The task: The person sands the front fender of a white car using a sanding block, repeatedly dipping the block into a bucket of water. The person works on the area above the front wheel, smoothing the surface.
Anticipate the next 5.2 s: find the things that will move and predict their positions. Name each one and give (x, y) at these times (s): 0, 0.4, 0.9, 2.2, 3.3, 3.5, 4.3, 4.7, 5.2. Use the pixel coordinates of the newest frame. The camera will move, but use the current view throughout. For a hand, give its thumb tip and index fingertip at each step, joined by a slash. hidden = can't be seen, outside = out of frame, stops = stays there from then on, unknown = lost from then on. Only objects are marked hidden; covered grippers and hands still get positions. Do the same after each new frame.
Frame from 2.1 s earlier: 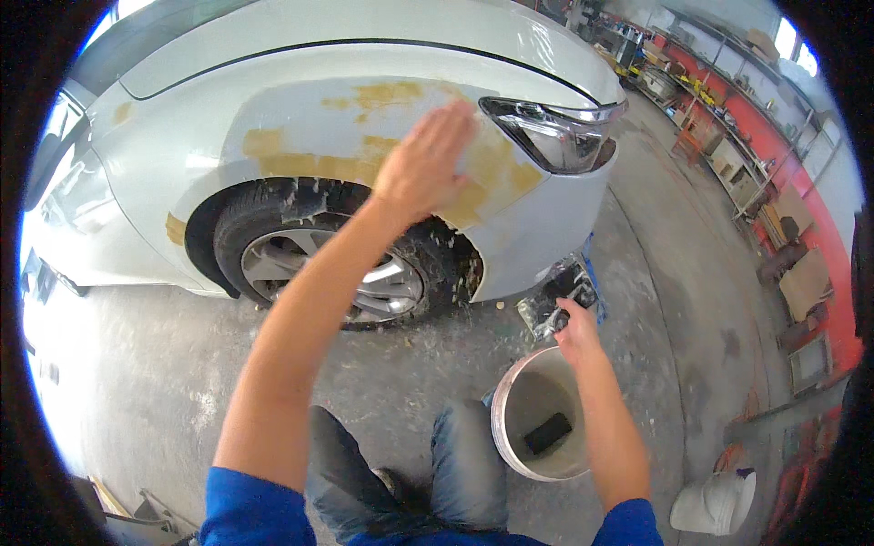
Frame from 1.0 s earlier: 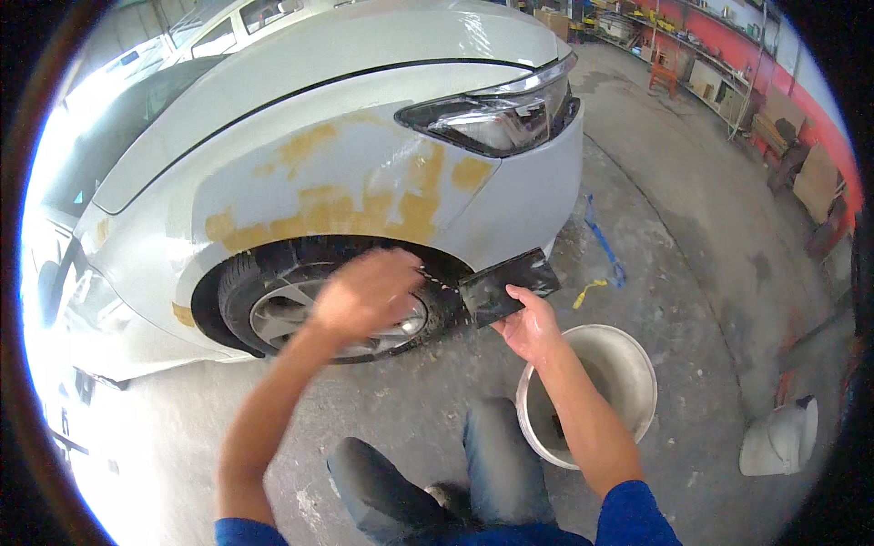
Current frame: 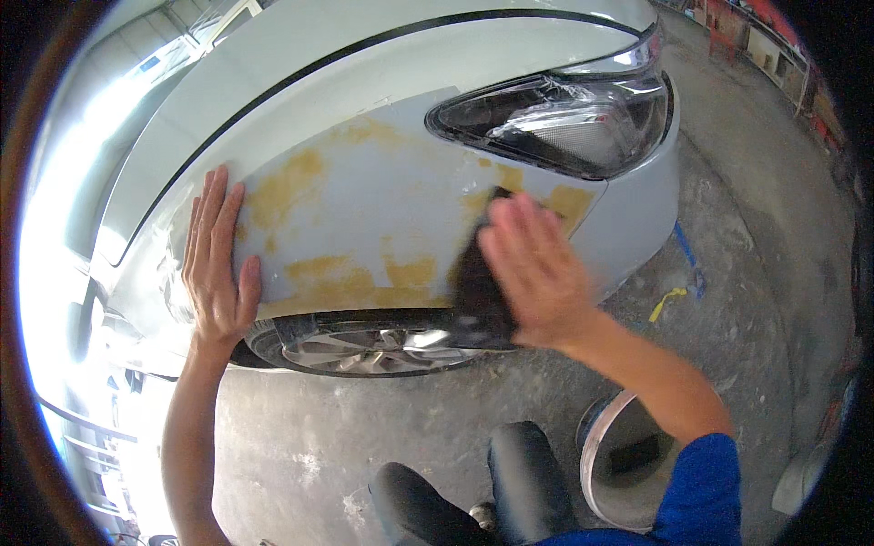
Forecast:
black sandpaper sanding pad: (494, 269) (485, 259) (388, 268) (509, 268) (351, 306) (525, 303) (507, 259) (474, 247) (535, 257)
right hand: (471, 291)/(460, 224) (478, 277)/(461, 210) (407, 289)/(379, 231) (465, 290)/(457, 227) (370, 326)/(343, 271) (492, 319)/(482, 266) (499, 285)/(468, 206) (496, 280)/(449, 198) (523, 287)/(487, 198)

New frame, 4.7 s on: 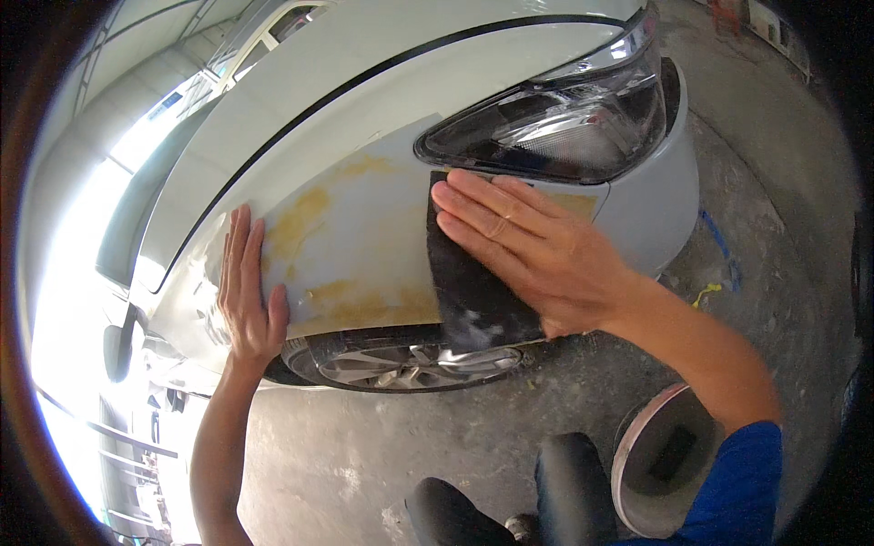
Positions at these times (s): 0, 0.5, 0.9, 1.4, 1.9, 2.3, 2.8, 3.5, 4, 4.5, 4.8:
black sandpaper sanding pad: (485, 262) (545, 267) (509, 264) (486, 264) (434, 264) (513, 271) (545, 270) (506, 322) (536, 241) (570, 277) (588, 264)
right hand: (511, 292)/(454, 217) (538, 298)/(491, 213) (515, 296)/(464, 211) (493, 293)/(438, 202) (452, 298)/(408, 214) (504, 297)/(476, 229) (561, 272)/(522, 223) (507, 330)/(527, 266) (500, 268)/(569, 203) (546, 292)/(531, 229) (576, 269)/(550, 221)

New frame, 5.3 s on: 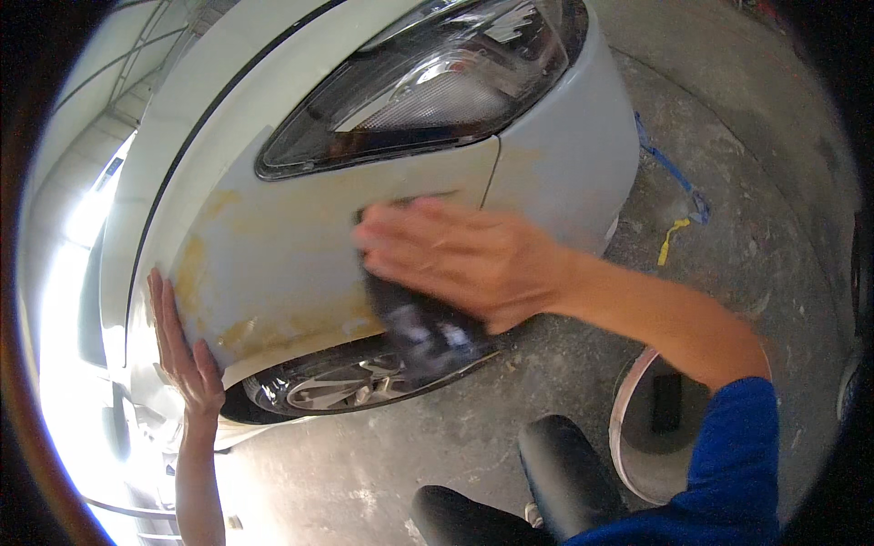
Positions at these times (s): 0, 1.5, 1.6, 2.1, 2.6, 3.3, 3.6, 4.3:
black sandpaper sanding pad: (423, 287) (434, 259) (441, 290) (424, 306) (703, 371) (655, 370) (696, 360) (654, 256)
right hand: (438, 296)/(381, 245) (404, 292)/(454, 204) (416, 311)/(451, 233) (413, 327)/(438, 255) (693, 393)/(692, 372) (661, 388)/(653, 374) (695, 360)/(673, 358) (641, 260)/(638, 245)

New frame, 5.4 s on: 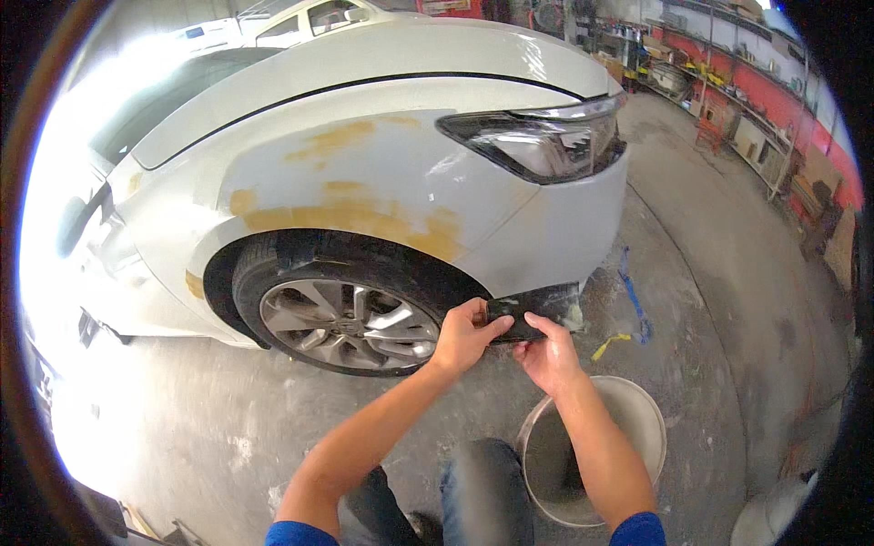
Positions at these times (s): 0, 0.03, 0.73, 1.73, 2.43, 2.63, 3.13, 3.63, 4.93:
black sandpaper sanding pad: (533, 314) (528, 313) (450, 250) (451, 220) (449, 208) (475, 221) (436, 207) (435, 202) (468, 227)
left hand: (508, 320)/(495, 324) (502, 318)/(488, 319) (311, 166)/(306, 119) (306, 170)/(300, 123) (304, 173)/(300, 125) (306, 171)/(301, 123) (304, 173)/(300, 125) (303, 172)/(301, 124) (293, 170)/(292, 124)
right hand: (527, 311)/(523, 313) (525, 311)/(520, 312) (447, 260)/(431, 217) (462, 227)/(444, 183) (459, 216)/(446, 169) (474, 225)/(463, 178) (450, 218)/(437, 167) (443, 216)/(427, 157) (479, 231)/(460, 191)

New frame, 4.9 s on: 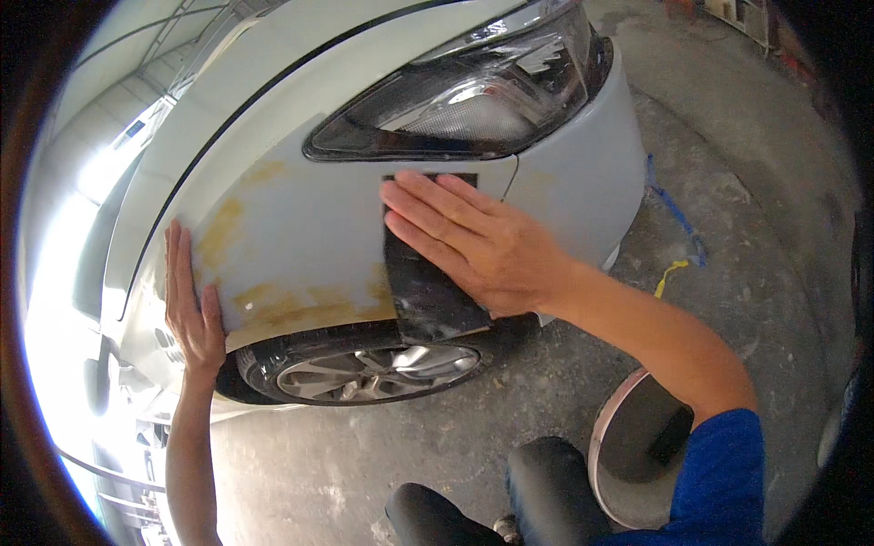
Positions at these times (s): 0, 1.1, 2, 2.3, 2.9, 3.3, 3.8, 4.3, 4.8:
black sandpaper sanding pad: (434, 259) (477, 226) (433, 253) (445, 258) (435, 299) (438, 285) (474, 269) (427, 271) (340, 300)
right hand: (453, 255)/(401, 214) (447, 275)/(495, 178) (428, 281)/(460, 201) (430, 285)/(473, 201) (421, 299)/(469, 226) (428, 298)/(472, 221) (451, 279)/(426, 220) (398, 283)/(363, 228) (341, 306)/(301, 265)

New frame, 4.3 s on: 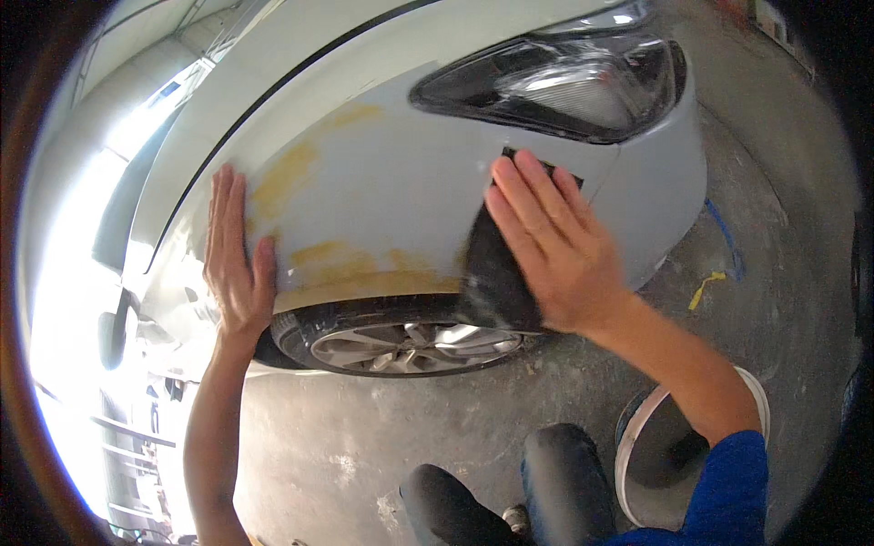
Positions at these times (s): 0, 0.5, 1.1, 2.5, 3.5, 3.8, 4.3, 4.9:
black sandpaper sanding pad: (515, 246) (417, 266) (435, 221) (728, 395) (652, 425) (666, 431) (716, 365) (730, 346)
left hand: (262, 234)/(236, 176) (260, 225)/(247, 173) (253, 231)/(243, 178) (536, 206)/(483, 136) (541, 252)/(504, 178) (537, 237)/(497, 158) (531, 282)/(505, 215) (521, 259)/(499, 179)
right hand: (481, 255)/(455, 193) (415, 273)/(378, 224) (428, 241)/(383, 170) (735, 395)/(727, 381) (647, 432)/(644, 418) (660, 438)/(655, 424) (727, 362)/(717, 344) (727, 349)/(732, 338)

